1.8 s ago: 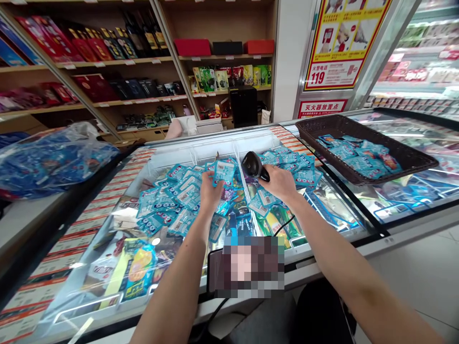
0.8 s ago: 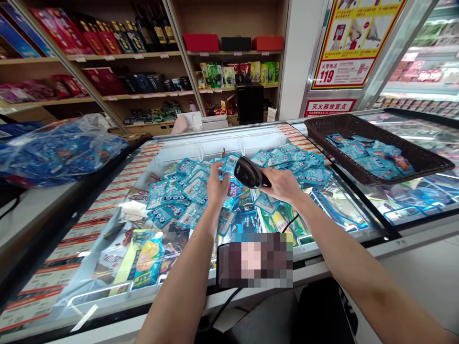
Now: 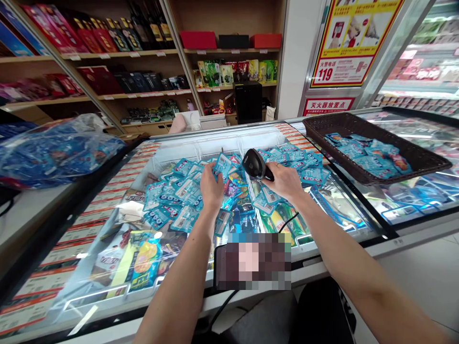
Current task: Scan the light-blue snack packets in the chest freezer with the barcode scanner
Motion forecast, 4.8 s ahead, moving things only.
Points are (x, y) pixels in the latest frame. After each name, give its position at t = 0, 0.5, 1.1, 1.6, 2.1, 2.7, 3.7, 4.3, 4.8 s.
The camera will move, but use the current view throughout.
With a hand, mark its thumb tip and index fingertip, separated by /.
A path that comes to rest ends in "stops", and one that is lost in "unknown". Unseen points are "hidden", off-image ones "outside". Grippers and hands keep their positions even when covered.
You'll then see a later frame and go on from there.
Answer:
black handheld barcode scanner: (256, 164) (259, 163) (266, 156) (276, 150) (273, 151) (268, 156) (259, 163) (249, 175) (248, 174)
light-blue snack packet: (263, 203) (263, 203) (263, 203) (264, 202) (236, 174) (222, 170) (228, 168) stops
left hand: (221, 174)/(216, 163) (228, 178)/(232, 171) (230, 177)/(229, 177) (271, 197)/(269, 181) (237, 176)/(231, 167) (220, 168)/(213, 165) (228, 174)/(222, 167) stops
right hand: (264, 178)/(266, 168) (266, 176)/(268, 166) (271, 170)/(275, 162) (277, 163)/(283, 157) (276, 164)/(281, 159) (272, 168)/(277, 161) (265, 175)/(268, 166) (258, 186)/(259, 175) (258, 187)/(259, 175)

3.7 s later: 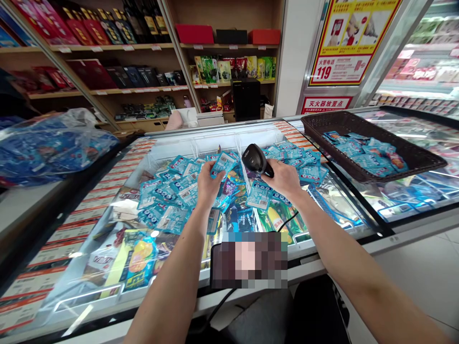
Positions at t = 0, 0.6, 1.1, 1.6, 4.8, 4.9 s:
black handheld barcode scanner: (256, 161) (246, 173) (245, 172) (253, 162) (246, 171) (246, 171)
light-blue snack packet: (224, 165) (224, 165) (225, 164) (211, 166) hidden hidden
light-blue snack packet: (259, 197) (259, 197) (259, 197) (259, 197) hidden (224, 163)
left hand: (224, 172)/(219, 165) (224, 172)/(221, 164) (224, 172)/(221, 164) (216, 172)/(207, 158) unknown
right hand: (263, 173)/(265, 163) (256, 184)/(257, 173) (256, 185)/(257, 173) (261, 176)/(263, 164) (256, 184)/(257, 171) (256, 184)/(257, 171)

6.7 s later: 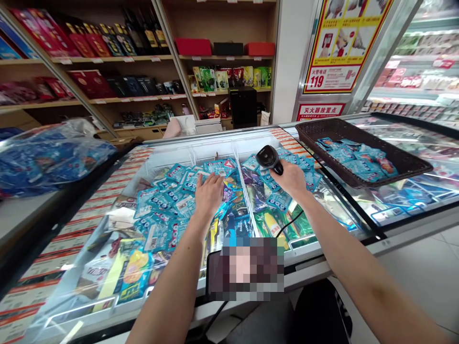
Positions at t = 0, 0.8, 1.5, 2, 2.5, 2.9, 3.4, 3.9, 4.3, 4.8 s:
black handheld barcode scanner: (270, 160) (278, 155) (264, 165) (255, 172) (248, 183) (247, 184) (247, 184) (248, 182) (252, 179) (252, 180)
light-blue snack packet: hidden (254, 162) (238, 173) (230, 182) (224, 184) (224, 183) (225, 182) (225, 181) (223, 183) (221, 186)
left hand: (223, 185)/(228, 177) (249, 171)/(252, 164) (244, 178)/(234, 167) (226, 183)/(218, 176) (222, 183)/(216, 179) (223, 182)/(216, 179) (224, 182)/(217, 178) (223, 182)/(217, 178) (220, 185)/(215, 177) (225, 223)/(228, 203)
right hand: (272, 171)/(278, 167) (280, 165)/(284, 164) (270, 176)/(274, 171) (263, 184)/(265, 175) (258, 194)/(257, 183) (258, 195)/(257, 185) (258, 195)/(257, 186) (259, 194)/(258, 182) (261, 190)/(261, 181) (262, 192)/(262, 182)

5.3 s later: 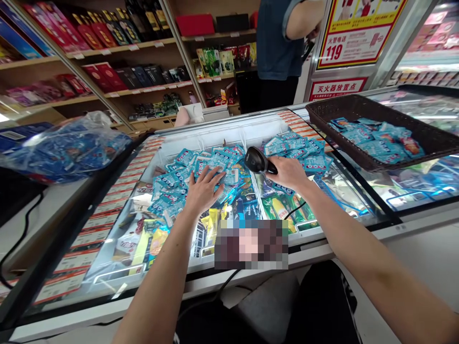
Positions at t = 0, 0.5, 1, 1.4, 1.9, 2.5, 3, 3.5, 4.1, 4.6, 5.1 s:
black handheld barcode scanner: (259, 161) (268, 152) (276, 153) (274, 157) (295, 135) (297, 132) (283, 145) (269, 139) (257, 156) (249, 171) (248, 172)
light-blue snack packet: hidden hidden hidden hidden hidden hidden (263, 164) (250, 167) (235, 165) (222, 164) (223, 163)
left hand: (224, 186)/(227, 174) (211, 183)/(214, 171) (212, 179)/(219, 171) (228, 171)/(228, 162) (281, 181)/(273, 153) (283, 171)/(281, 148) (262, 175)/(258, 155) (248, 169)/(242, 159) unknown
right hand: (268, 172)/(269, 165) (274, 165)/(278, 158) (282, 165)/(285, 161) (281, 169)/(284, 165) (296, 147)/(297, 148) (297, 145)/(297, 147) (284, 157)/(288, 156) (272, 152)/(279, 151) (264, 168)/(268, 162) (261, 182)/(260, 171) (260, 183)/(260, 173)

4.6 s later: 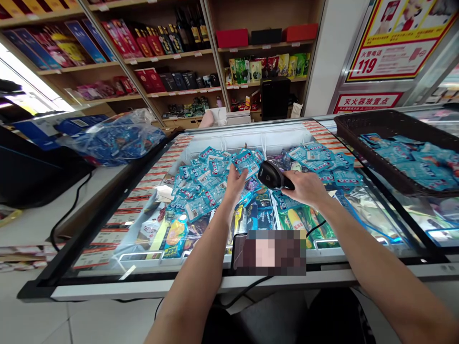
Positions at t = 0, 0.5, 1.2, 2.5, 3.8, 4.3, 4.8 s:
black handheld barcode scanner: (273, 176) (273, 177) (272, 177) (272, 177) (282, 168) (280, 169) (276, 174)
light-blue snack packet: (247, 165) (248, 165) (247, 165) (247, 165) (237, 164) hidden hidden
light-blue snack packet: hidden hidden hidden hidden (262, 177) (260, 174) (247, 162)
left hand: (248, 168)/(243, 164) (247, 170)/(245, 169) (249, 169)/(245, 168) (248, 170)/(245, 169) (242, 170)/(234, 157) (264, 181)/(258, 165) (247, 169)/(238, 163)
right hand: (284, 188)/(284, 177) (283, 189)/(284, 179) (283, 189)/(284, 179) (283, 190)/(285, 179) (290, 180)/(293, 171) (289, 181)/(293, 172) (287, 186)/(288, 176)

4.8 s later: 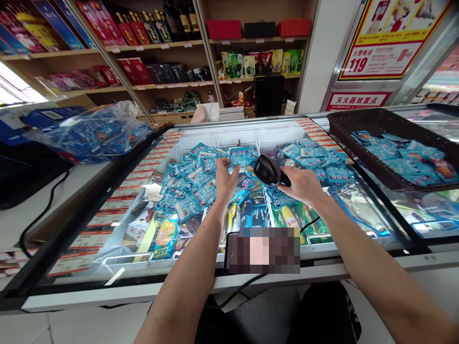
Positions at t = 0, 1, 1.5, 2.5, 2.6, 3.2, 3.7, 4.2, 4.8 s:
black handheld barcode scanner: (270, 171) (267, 176) (266, 176) (267, 175) (267, 175) (273, 168) (278, 161) stops
right hand: (280, 184)/(281, 173) (278, 187)/(277, 175) (278, 187)/(277, 176) (277, 187)/(277, 176) (277, 187)/(277, 176) (282, 181)/(284, 171) (285, 173)/(287, 162) stops

